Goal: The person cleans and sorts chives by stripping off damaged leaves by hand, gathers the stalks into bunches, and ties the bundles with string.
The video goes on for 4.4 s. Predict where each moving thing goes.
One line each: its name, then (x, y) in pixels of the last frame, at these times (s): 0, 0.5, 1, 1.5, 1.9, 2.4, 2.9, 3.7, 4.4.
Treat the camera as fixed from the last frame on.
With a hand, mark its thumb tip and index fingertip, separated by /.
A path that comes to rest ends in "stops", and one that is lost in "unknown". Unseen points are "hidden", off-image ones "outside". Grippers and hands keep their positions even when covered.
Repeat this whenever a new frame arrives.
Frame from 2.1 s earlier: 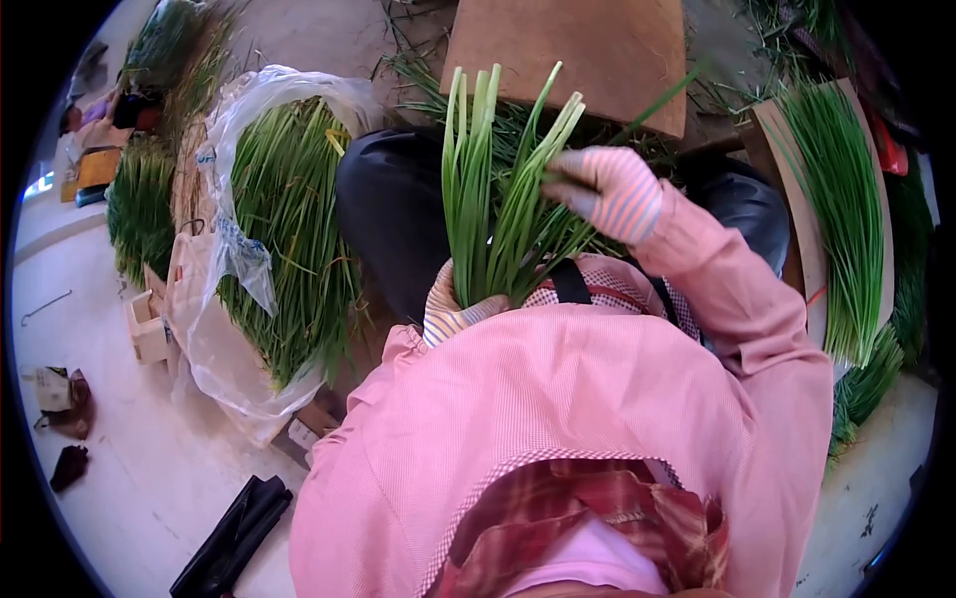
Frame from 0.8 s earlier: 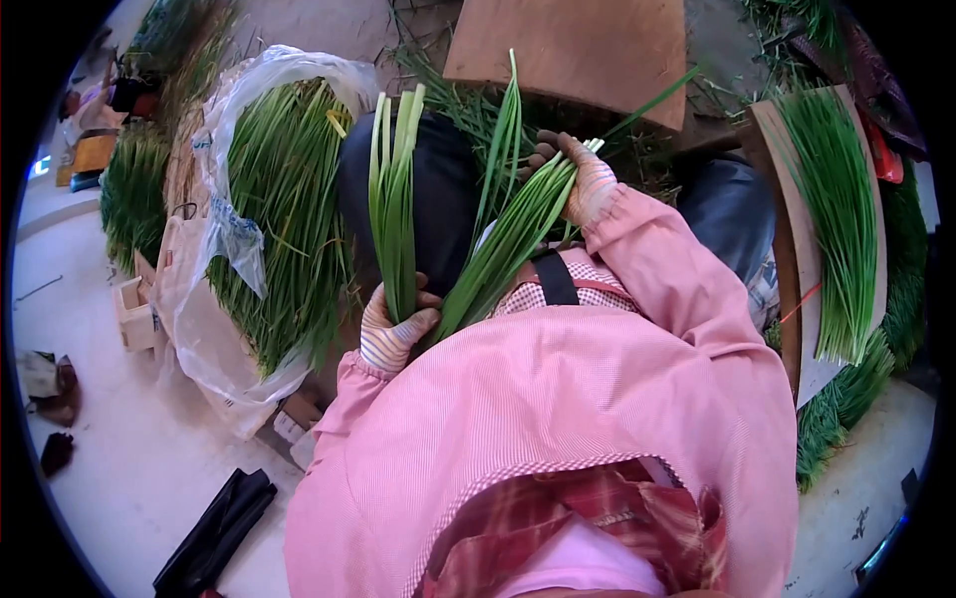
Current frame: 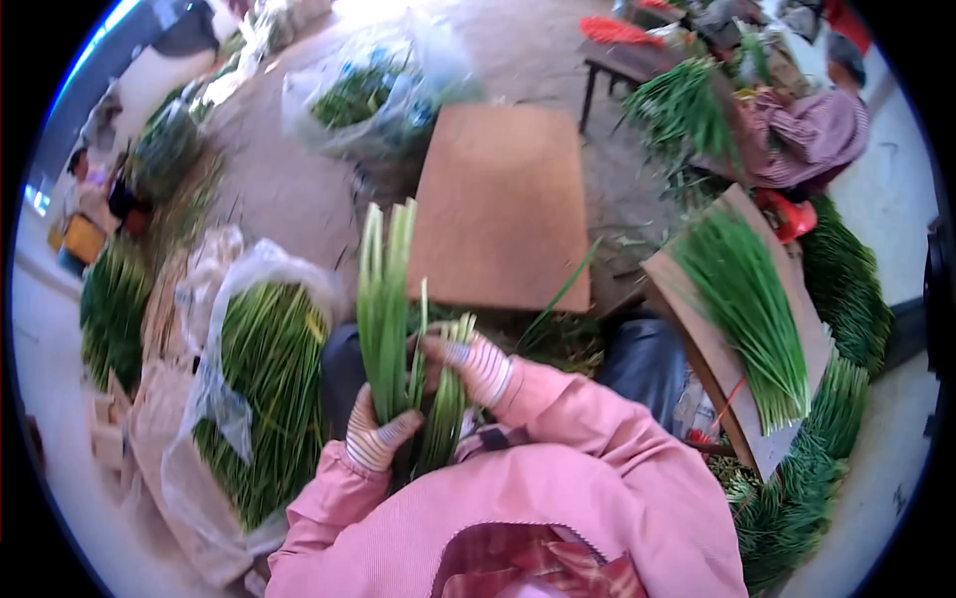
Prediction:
handful of green chives: (403, 351) (468, 372) (528, 385) (598, 385) (667, 197) (481, 334) (534, 183) (427, 209) (446, 202)
left hand: (418, 419)/(402, 383) (453, 429)/(444, 407) (476, 437)/(480, 414) (504, 444)/(499, 383) (520, 495)/(546, 451) (478, 332)/(513, 317) (501, 242)/(520, 228) (479, 228)/(472, 209) (508, 247)/(502, 229)
right hand: (431, 337)/(418, 344) (529, 324)/(512, 327) (570, 335)/(546, 329) (713, 320)/(671, 302) (707, 141)/(700, 117) (483, 503)/(458, 480) (522, 297)/(545, 212) (497, 293)/(500, 278) (534, 309)/(532, 328)

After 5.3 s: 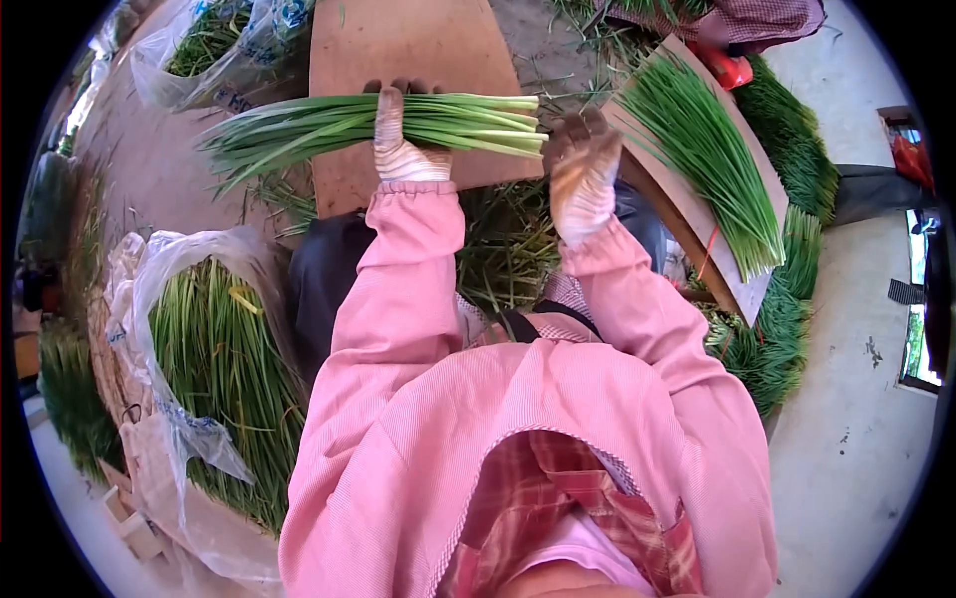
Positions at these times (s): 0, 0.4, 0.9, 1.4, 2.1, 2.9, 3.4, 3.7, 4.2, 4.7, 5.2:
handful of green chives: (366, 124) (377, 112) (442, 101) (549, 7) (497, 190) (751, 188) hidden hidden hidden hidden hidden
large bundle of chives: (710, 157) (710, 157) (710, 157) (710, 157) (710, 157) (710, 157) (693, 146) (686, 153) (667, 151) (671, 145) (681, 150)
left hand: (391, 94)/(377, 91) (441, 100)/(413, 85) (488, 155)/(474, 144) (520, 239)/(508, 220) (539, 193)/(532, 175) (728, 97)/(728, 103) (766, 255)/(801, 228) (748, 244)/(778, 219) unknown
right hand: (615, 136)/(582, 111) (564, 121)/(555, 95) (503, 187)/(512, 175) (608, 105)/(584, 106) (606, 306)/(615, 264) (770, 270)/(784, 247) (773, 256)/(773, 240) (763, 264)/(779, 238) (786, 260)/(775, 240) (747, 192)/(743, 191) (754, 245)/(755, 201)

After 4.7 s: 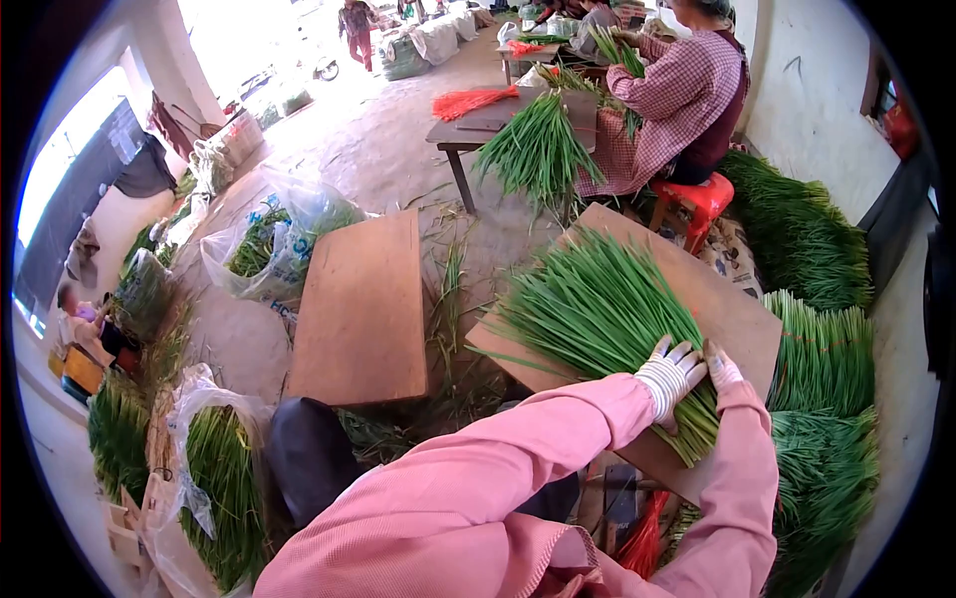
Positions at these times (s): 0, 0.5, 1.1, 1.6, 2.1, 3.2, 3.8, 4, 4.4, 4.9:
large bundle of chives: (620, 326) (621, 331) (602, 311) (598, 329) (604, 332) (596, 326) (629, 371) (629, 374) (634, 372) (621, 360)
red tying string: (605, 449) (605, 449) (605, 449) (605, 449) (615, 435) (693, 368) (609, 420) (632, 434) (709, 370) (691, 400)
left hand: (671, 427)/(704, 360) (670, 416)/(708, 358) (677, 401)/(697, 352) (664, 404)/(689, 361) (665, 401)/(693, 352) (667, 406)/(685, 365) (666, 406)/(694, 365) stops
right hand: (697, 349)/(708, 346) (679, 420)/(698, 358) (678, 421)/(708, 354) (682, 420)/(704, 361) (677, 321)/(688, 323) (665, 433)/(673, 413) (602, 439)/(603, 430) (618, 458)/(624, 454) (665, 453)/(668, 443) (699, 379)/(719, 370)

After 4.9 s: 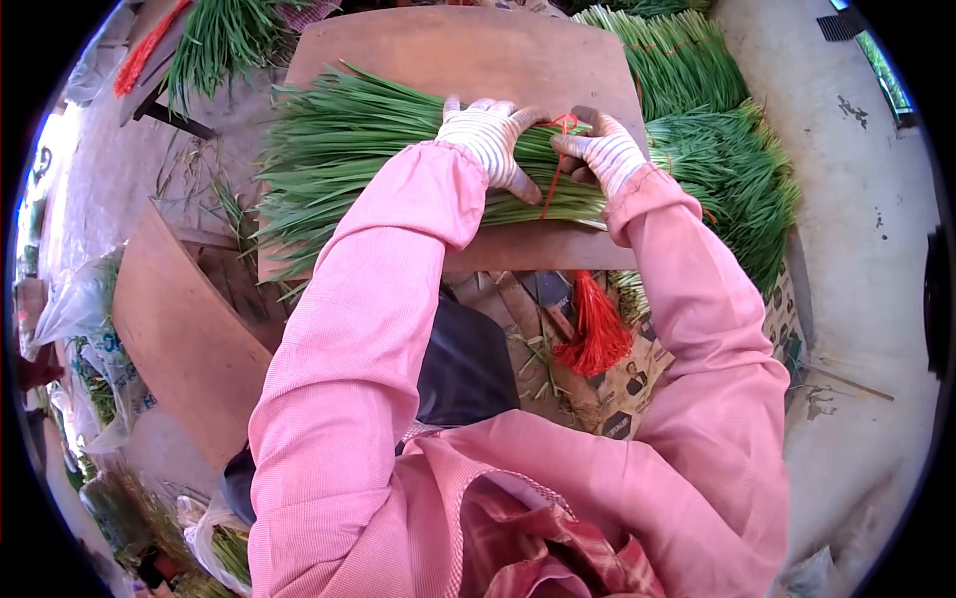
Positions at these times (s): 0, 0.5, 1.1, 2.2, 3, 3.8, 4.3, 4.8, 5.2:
large bundle of chives: (441, 157) (429, 151) (421, 160) (429, 153) (411, 160) (360, 176) (383, 162) (396, 159) (406, 156)
red tying string: (559, 167) (557, 167) (537, 253) (554, 125) (548, 178) (530, 187) hidden hidden hidden
left hand: (527, 196)/(539, 117) (528, 195)/(537, 118) (530, 197)/(539, 115) (530, 195)/(538, 115) (530, 194)/(539, 116) (528, 207)/(536, 159) (562, 181)/(572, 142) (547, 177)/(561, 138) (536, 187)/(541, 166)
right hand: (554, 136)/(573, 112) (552, 132)/(559, 123) (555, 122)/(555, 122) (550, 202)/(539, 189) (542, 136)/(553, 128) (543, 223)/(543, 209) (589, 126)/(581, 131) (555, 244)/(546, 217) (587, 153)/(587, 125)

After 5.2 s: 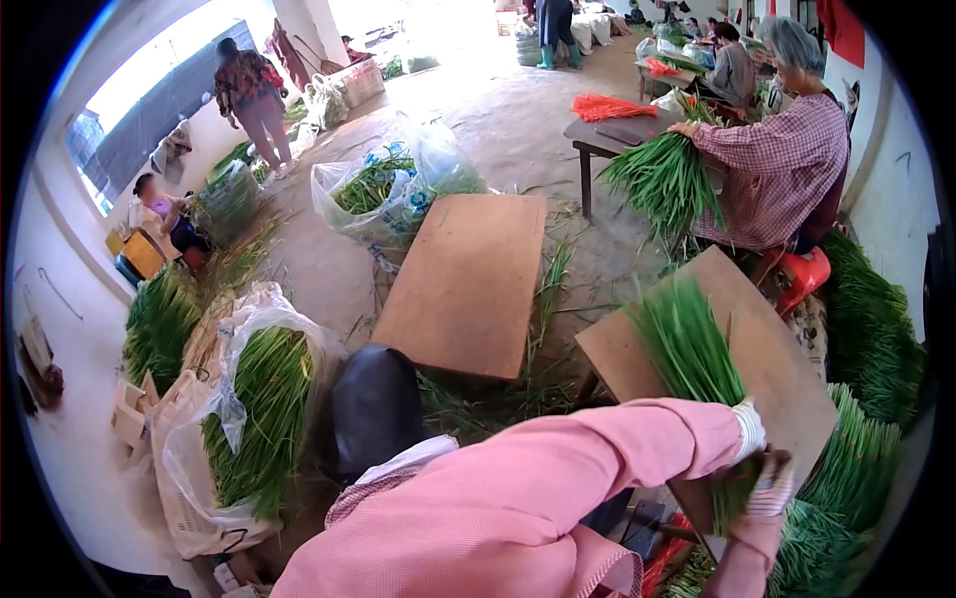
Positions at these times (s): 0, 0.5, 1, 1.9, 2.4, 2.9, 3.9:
large bundle of chives: (705, 381) (707, 382) (718, 426) (795, 269) (665, 371) (662, 377) (648, 390)
red tying string: hidden hidden hidden hidden (740, 429) (736, 450) hidden
left hand: (736, 457)/(746, 450) (739, 462)/(752, 449) (690, 516)/(698, 503) (765, 422)/(765, 377) (686, 517)/(709, 502) (719, 446)/(769, 409) (675, 473)/(722, 474)
right hand: (771, 460)/(783, 446) (732, 470)/(745, 435) (690, 510)/(705, 484) (757, 426)/(785, 380) (746, 456)/(771, 410) (728, 469)/(735, 461) (665, 578)/(647, 563)

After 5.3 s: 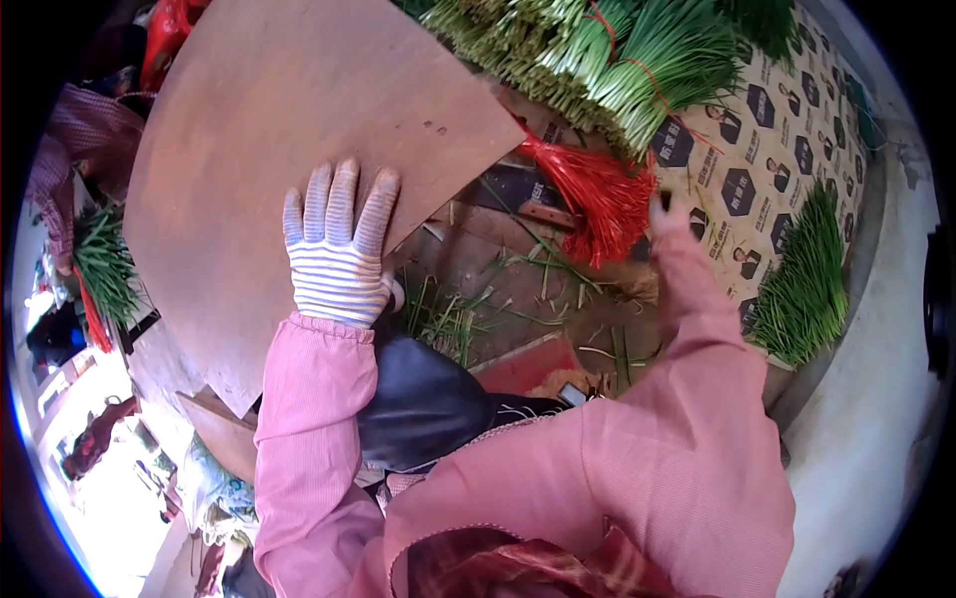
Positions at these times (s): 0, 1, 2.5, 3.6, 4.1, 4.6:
left hand: (376, 245)/(391, 170) (380, 235)/(395, 168) (253, 359)/(224, 334) (303, 480)/(294, 477) (348, 485)/(340, 480) (340, 475)/(333, 470)
right hand: (650, 192)/(658, 188) (626, 263)/(633, 261) (245, 121)/(248, 106) (501, 257)/(492, 245) (461, 315)/(452, 294) (507, 319)/(499, 290)

